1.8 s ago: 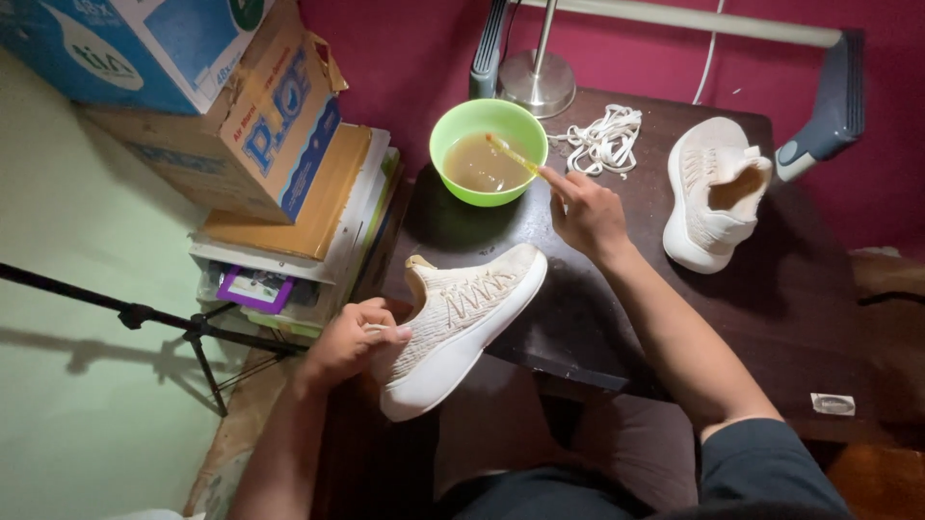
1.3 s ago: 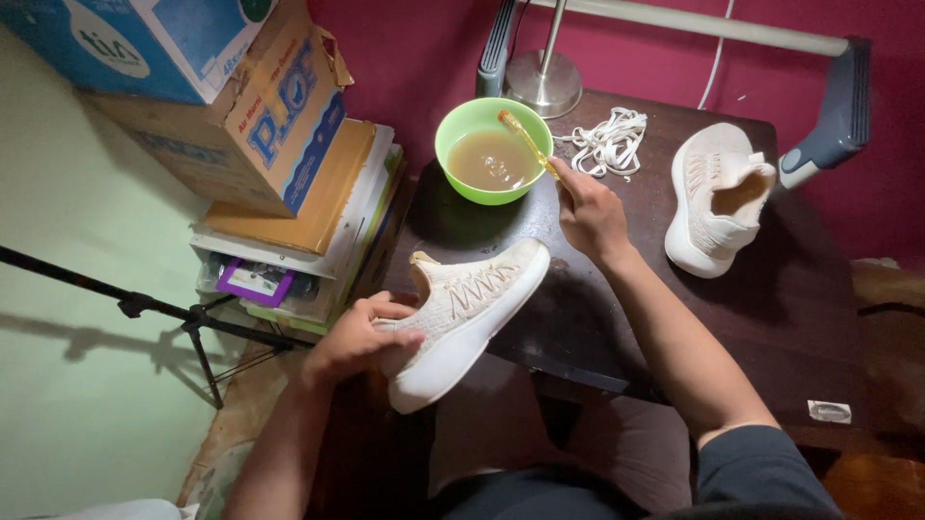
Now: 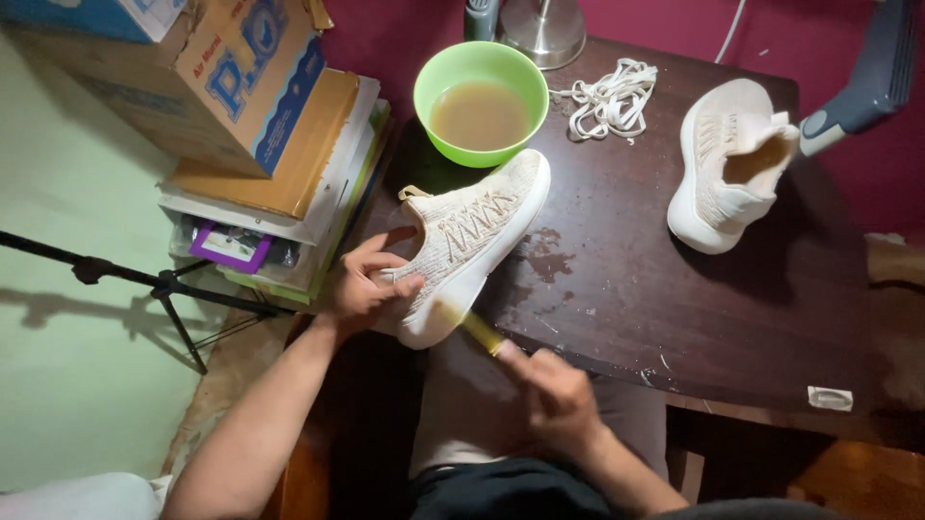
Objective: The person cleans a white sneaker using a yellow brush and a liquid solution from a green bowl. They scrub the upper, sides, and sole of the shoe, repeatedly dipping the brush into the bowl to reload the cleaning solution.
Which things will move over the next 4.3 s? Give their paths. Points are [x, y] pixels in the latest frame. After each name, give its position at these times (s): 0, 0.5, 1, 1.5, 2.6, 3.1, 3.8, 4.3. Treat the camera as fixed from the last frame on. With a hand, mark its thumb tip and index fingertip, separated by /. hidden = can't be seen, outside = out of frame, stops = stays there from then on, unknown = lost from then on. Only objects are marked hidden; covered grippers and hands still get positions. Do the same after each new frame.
yellow toothbrush: [481, 332] [475, 336] [505, 301] [506, 316] [523, 264] [543, 246] [553, 232] [571, 199]
right hand: [539, 377]/[509, 345] [528, 367]/[505, 341] [541, 366]/[517, 336] [525, 380]/[512, 353] [554, 328]/[531, 296] [572, 301]/[553, 278] [602, 265]/[575, 239] [610, 247]/[586, 216]

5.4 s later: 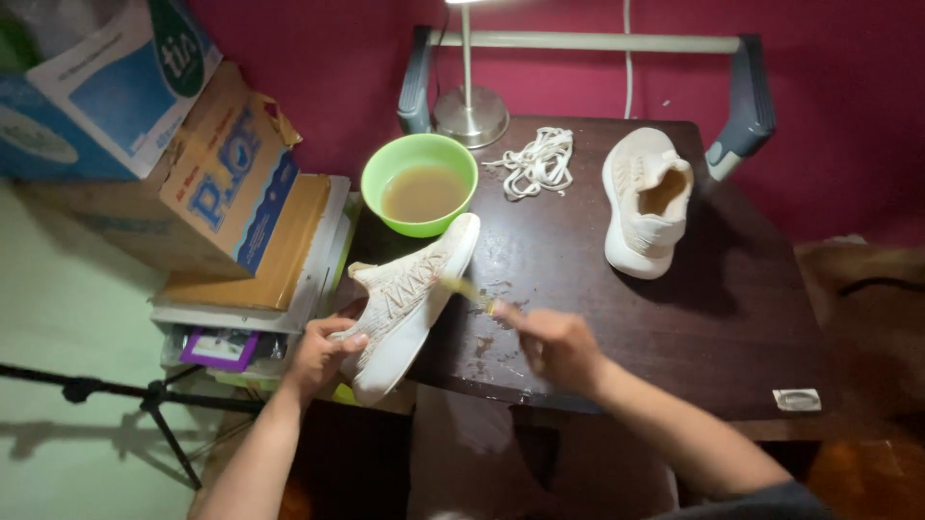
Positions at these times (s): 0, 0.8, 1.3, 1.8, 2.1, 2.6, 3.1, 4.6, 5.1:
white knit sneaker: [406, 303] [425, 301] [426, 302] [420, 304] [416, 303] [410, 303] [410, 304] [424, 307] [425, 306]
yellow toothbrush: [478, 298] [446, 345] [408, 401] [464, 360] [467, 341] [447, 352] [509, 260] [445, 353] [485, 333]
right hand: [523, 324]/[500, 302] [493, 404]/[460, 376] [470, 450]/[431, 418] [490, 423]/[473, 394] [488, 415]/[476, 373] [483, 411]/[467, 365] [538, 316]/[517, 290] [509, 379]/[477, 354] [516, 388]/[490, 362]

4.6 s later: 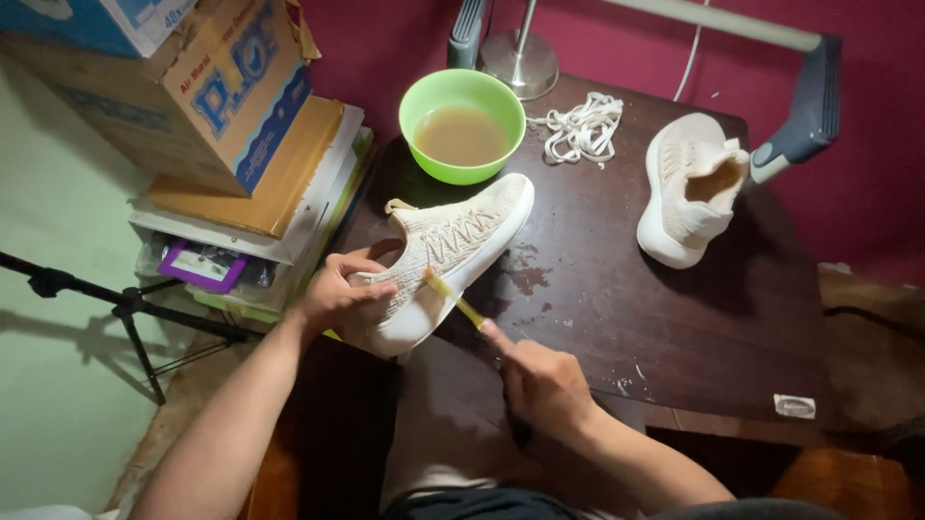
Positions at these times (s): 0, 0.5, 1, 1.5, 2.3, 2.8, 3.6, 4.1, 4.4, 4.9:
white knit sneaker: [444, 259] [448, 257] [452, 259] [452, 260] [445, 291] [501, 330] [506, 299] [510, 299] [504, 299] [530, 279]
yellow toothbrush: [465, 308] [510, 294] [484, 309] [414, 416] [502, 429] [602, 320] [580, 303] [557, 321] [548, 319] [585, 334]
left hand: [396, 291]/[398, 281] [395, 291]/[395, 287] [398, 291]/[397, 284] [401, 292]/[397, 283] [391, 315]/[383, 271] [469, 308]/[476, 295] [484, 291]/[481, 289] [497, 303]/[501, 307] [488, 300]/[493, 303] [521, 260]/[538, 248]
right hand: [526, 344]/[500, 313] [533, 354]/[513, 324] [521, 380]/[503, 337] [464, 451]/[447, 422] [561, 472]/[532, 454] [640, 409]/[626, 348] [617, 379]/[603, 330] [614, 383]/[595, 345] [602, 384]/[581, 341] [641, 386]/[628, 348]

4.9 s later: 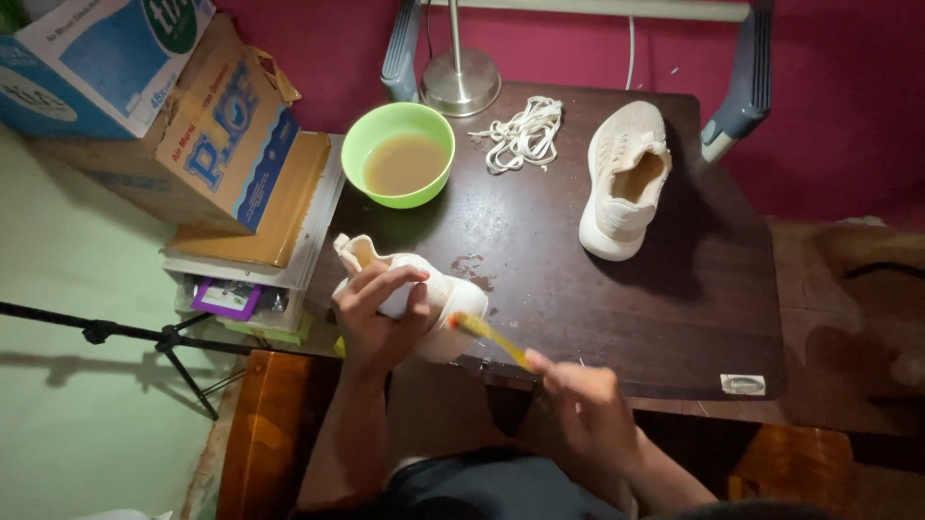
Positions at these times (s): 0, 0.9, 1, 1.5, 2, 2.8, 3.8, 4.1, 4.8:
white knit sneaker: [422, 303] [410, 298] [413, 297] [423, 286] [429, 287] [433, 277] [443, 267] [452, 243] [474, 253]
yellow toothbrush: [500, 341] [521, 304] [506, 319] [532, 301] [563, 280] [589, 259] [577, 261] [593, 266] [520, 293]
left hand: [415, 287]/[424, 276] [394, 280]/[402, 279] [401, 277]/[407, 277] [455, 257]/[463, 251] [477, 251]/[470, 250] [477, 229]/[463, 235] [471, 216]/[458, 210] [476, 222]/[452, 147] [518, 194]/[524, 184]
right hand: [556, 384]/[534, 352] [535, 349]/[530, 323] [541, 367]/[527, 334] [592, 344]/[569, 316] [601, 341]/[590, 349] [605, 322]/[589, 303] [586, 317]/[583, 286] [602, 320]/[598, 293] [572, 329]/[554, 301]

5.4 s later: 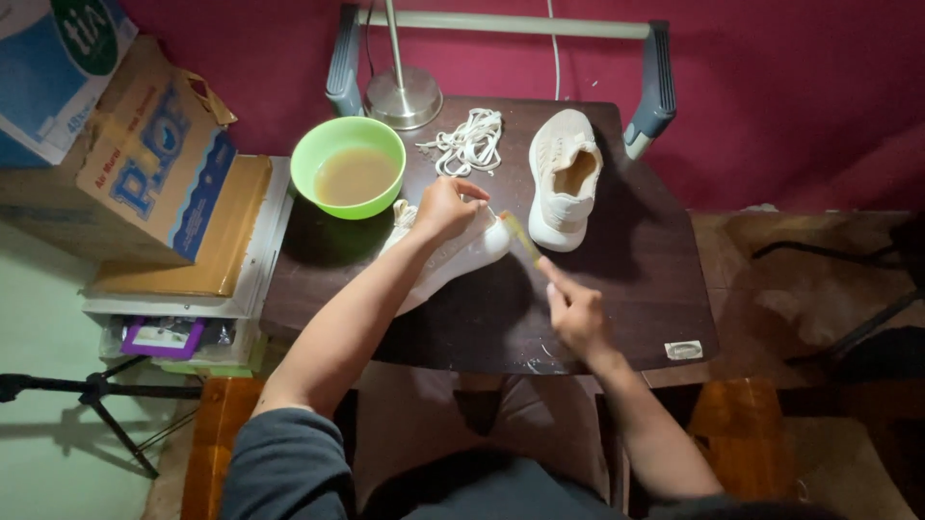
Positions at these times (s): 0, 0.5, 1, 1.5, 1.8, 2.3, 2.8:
white knit sneaker: [442, 253] [432, 243] [424, 245] [416, 251] [415, 256] [410, 252] [408, 252]
yellow toothbrush: [530, 248] [518, 258] [469, 277] [455, 292] [477, 277] [460, 288] [447, 294]
left hand: [483, 200]/[486, 194] [465, 193]/[467, 179] [463, 186]/[464, 176] [446, 207]/[464, 189] [446, 212]/[464, 191] [440, 199]/[459, 189] [439, 201]/[457, 188]
right hand: [545, 296]/[531, 268] [536, 311]/[523, 283] [502, 326]/[484, 294] [494, 333]/[476, 299] [502, 329]/[484, 296] [496, 342]/[476, 304] [485, 347]/[466, 308]

